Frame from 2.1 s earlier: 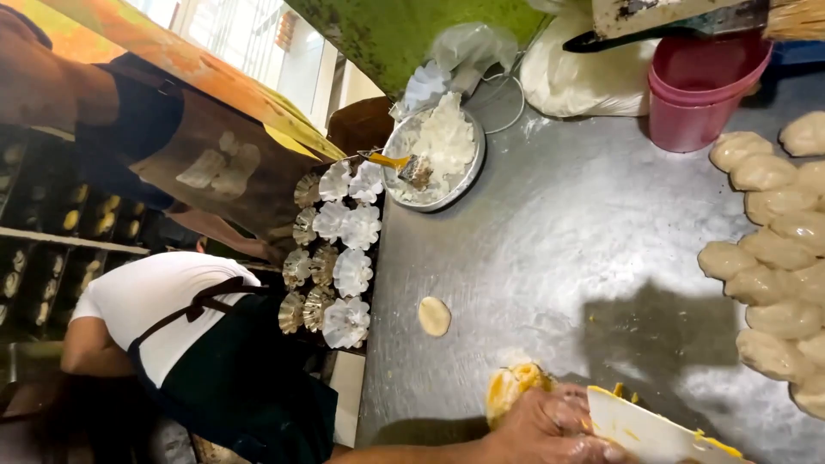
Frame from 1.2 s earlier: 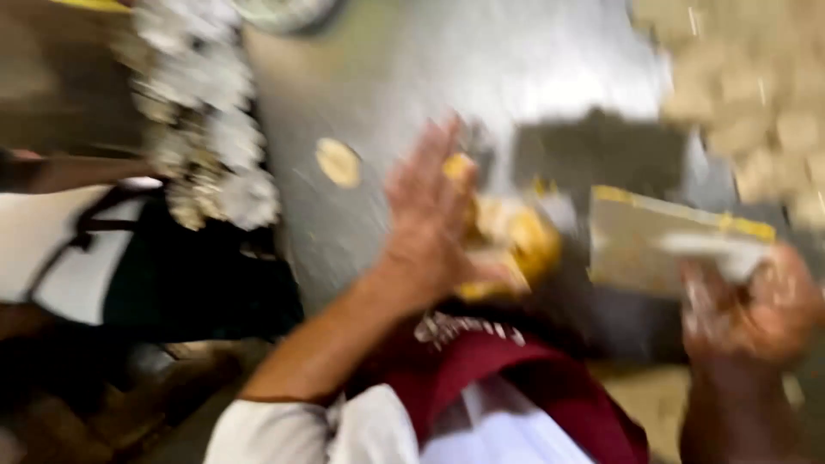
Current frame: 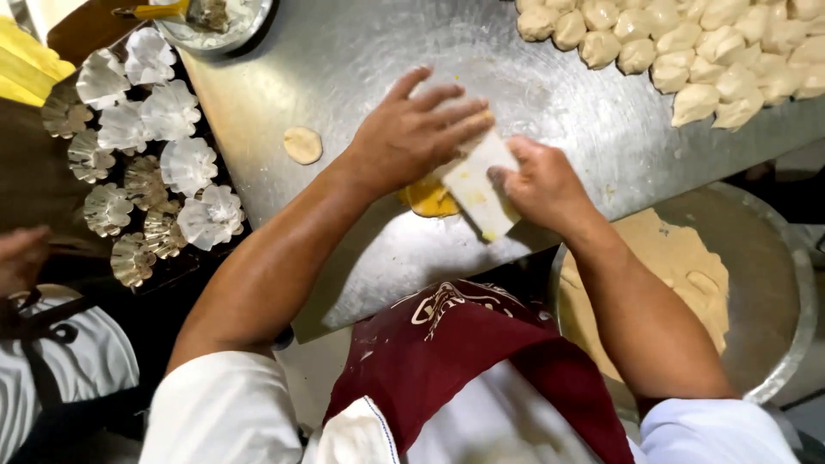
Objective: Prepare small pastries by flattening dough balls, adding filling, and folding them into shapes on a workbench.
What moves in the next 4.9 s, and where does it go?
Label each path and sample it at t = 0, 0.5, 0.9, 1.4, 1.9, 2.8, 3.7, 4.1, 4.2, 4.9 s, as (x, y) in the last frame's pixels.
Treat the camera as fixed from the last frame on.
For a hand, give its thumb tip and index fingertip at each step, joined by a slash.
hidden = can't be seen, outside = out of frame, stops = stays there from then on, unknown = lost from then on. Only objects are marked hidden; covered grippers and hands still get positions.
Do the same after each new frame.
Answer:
yellow dough lump: (432, 193) (446, 172) (405, 163) (413, 168) (348, 196) (348, 196) (383, 171) (279, 223) (293, 226) (346, 197)
white plastic dough scraper: (482, 187) (529, 127) (400, 184) (606, 224) (398, 158) (367, 185) (472, 157) (504, 111) (465, 107) (357, 157)
left hand: (459, 150)/(488, 120) (433, 182)/(384, 156) (341, 174)/(335, 144) (482, 164)/(475, 112) (326, 141)/(329, 105) (284, 224)/(269, 188) (404, 153)/(395, 118) (315, 221)/(316, 200) (314, 224)/(312, 203) (325, 227)/(281, 233)
right hand: (498, 170)/(497, 160) (534, 122)/(540, 109) (404, 200)/(402, 179) (620, 221)/(627, 214) (420, 191)/(417, 169) (393, 164)/(395, 165) (467, 177)/(481, 171) (501, 108)/(519, 97) (476, 104)/(491, 93) (340, 146)/(341, 149)

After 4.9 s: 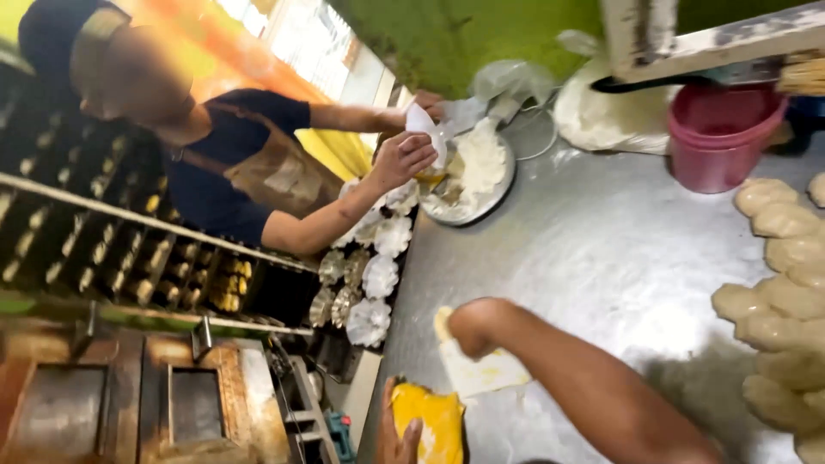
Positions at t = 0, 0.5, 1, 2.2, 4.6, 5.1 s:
yellow dough lump: (428, 423) (439, 417) (461, 419) (487, 427) outside (610, 460)
white plastic dough scraper: (485, 366) (399, 288) hidden (506, 367) hidden hidden
left hand: (412, 416)/(390, 382) (420, 413)/(393, 379) (442, 406)/(408, 378) (489, 462)/(465, 384) outside/(612, 443) outside/(689, 418)
right hand: (474, 350)/(478, 347) (402, 273)/(392, 279) (389, 290)/(387, 286) (520, 396)/(522, 376) unknown

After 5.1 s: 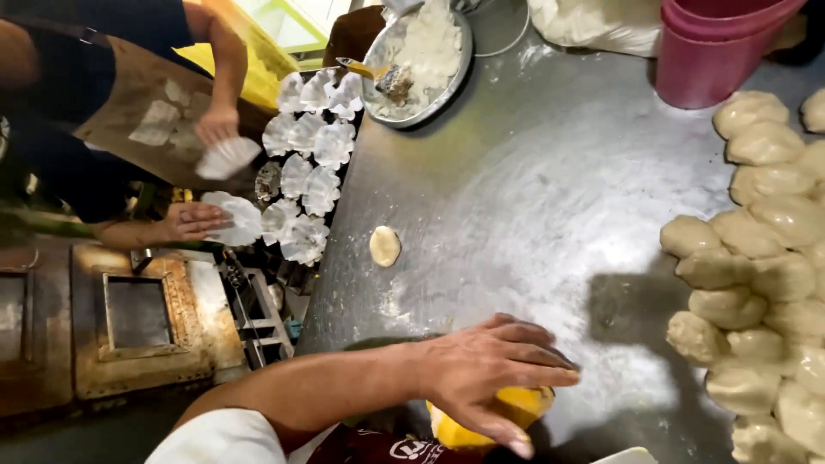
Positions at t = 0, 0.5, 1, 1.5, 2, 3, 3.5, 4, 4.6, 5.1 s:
yellow dough lump: (490, 415) (508, 433) (406, 366) (403, 370) (408, 404) (373, 446) (389, 395) (426, 409) (418, 400) (392, 413)
white plastic dough scraper: hidden outside outside (470, 396) (519, 284) (434, 371) (551, 366) (548, 413) (498, 417) (448, 350)
left hand: (519, 454)/(574, 379) outside outside/(457, 442) (359, 381)/(376, 334) (337, 386)/(326, 327) (339, 376)/(324, 352) (421, 388)/(495, 387) (406, 449)/(401, 356) (441, 333)/(478, 285) (367, 404)/(358, 345)

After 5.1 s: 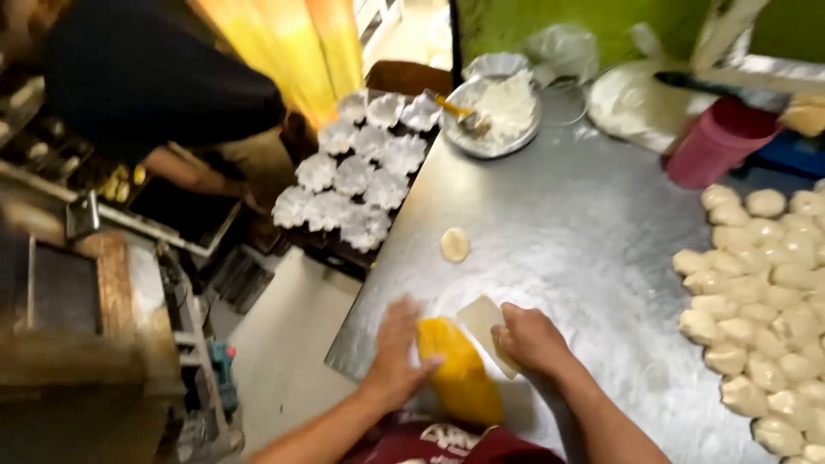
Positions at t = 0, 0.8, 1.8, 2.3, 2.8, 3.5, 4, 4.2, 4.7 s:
yellow dough lump: (458, 371) (519, 352) (514, 348) (442, 370) (433, 367) (530, 369) (530, 369) (530, 369) (528, 343)
white plastic dough scraper: (489, 333) (640, 344) (524, 315) (464, 307) (425, 322) (614, 379) (510, 305) (548, 321) (585, 396)
left hand: (440, 360)/(424, 313) (499, 404)/(527, 335) (494, 379)/(500, 336) (412, 388)/(398, 325) (390, 381)/(386, 323) (466, 274)/(537, 287) (477, 255)/(542, 274) (477, 272)/(545, 296) (500, 407)/(511, 338)
right hand: (506, 321)/(515, 319) (642, 345)/(649, 342) (542, 344)/(555, 338) (477, 305)/(480, 298) (444, 323)/(451, 315) (602, 407)/(611, 419) (513, 330)/(521, 305) (548, 339)/(553, 320) (599, 402)/(590, 390)

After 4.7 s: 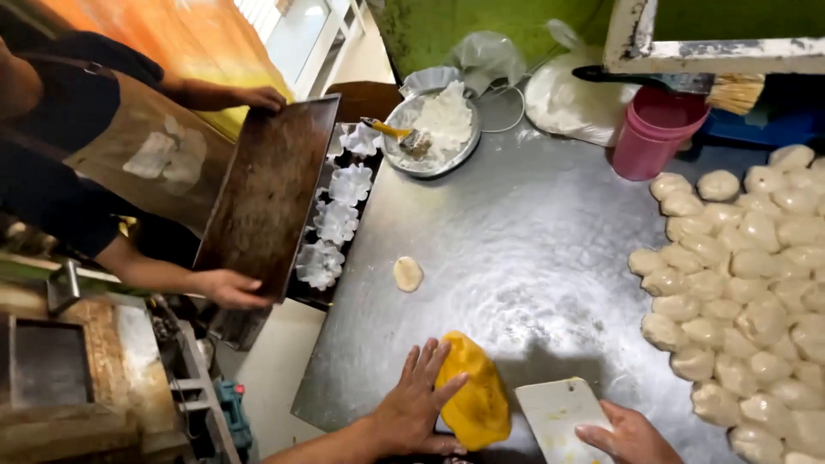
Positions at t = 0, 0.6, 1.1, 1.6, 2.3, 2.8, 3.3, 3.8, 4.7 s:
yellow dough lump: (472, 389) (505, 348) (404, 389) (424, 401) (470, 369) (487, 367) (443, 417) (431, 388) (431, 388)
white plastic dough scraper: (565, 419) (625, 437) (625, 437) (625, 437) (617, 419) (603, 401) (601, 418) (514, 367) (627, 421)
left hand: (462, 454)/(466, 377) (495, 333)/(489, 295) (419, 353)/(443, 316) (418, 415)/(440, 369) (478, 409)/(498, 338) (503, 384)/(520, 323) outside/(456, 435) (410, 439)/(403, 363) (354, 402)/(366, 348)
right hand: (577, 427)/(570, 411) (504, 369)/(534, 334) (473, 417)/(482, 382) (438, 426)/(456, 387) (556, 441)/(624, 421) (575, 446)/(637, 414) (598, 448)/(645, 424) (515, 391)/(541, 374) (620, 444)/(648, 427)

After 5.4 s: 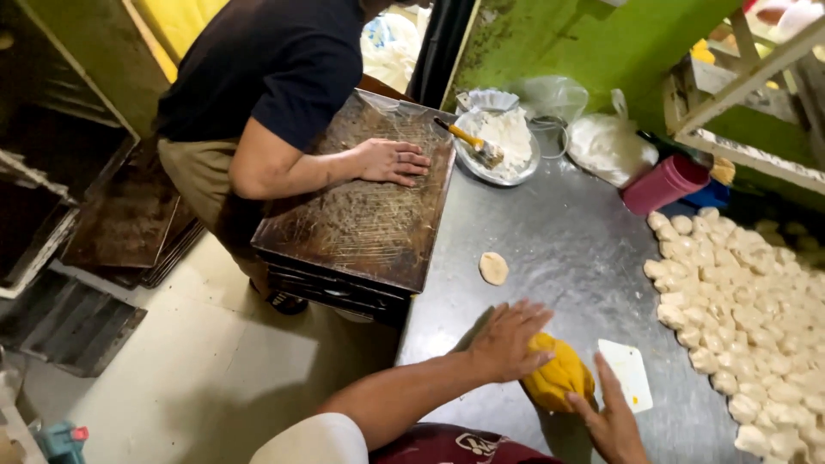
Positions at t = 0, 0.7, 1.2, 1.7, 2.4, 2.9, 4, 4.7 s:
yellow dough lump: (557, 374) (590, 346) (583, 350) (565, 335) (565, 335) (586, 358) (540, 419) (504, 370)
white plastic dough scraper: (625, 375) (625, 375) (614, 383) (720, 394) (666, 402) (677, 440) outside (654, 401)
left hand: (553, 360)/(553, 317) (616, 367)/(621, 314) (617, 397)/(621, 341) outside/(720, 441) (664, 421)/(667, 354) (638, 402)/(652, 359) outside/(585, 437) (509, 422)/(532, 379)
right hand: (568, 398)/(593, 359) outside (614, 377)/(628, 365) (723, 422)/(715, 415) (672, 419)/(665, 425) (706, 442)/(700, 440) (632, 396)/(639, 395) (666, 407)/(682, 403)

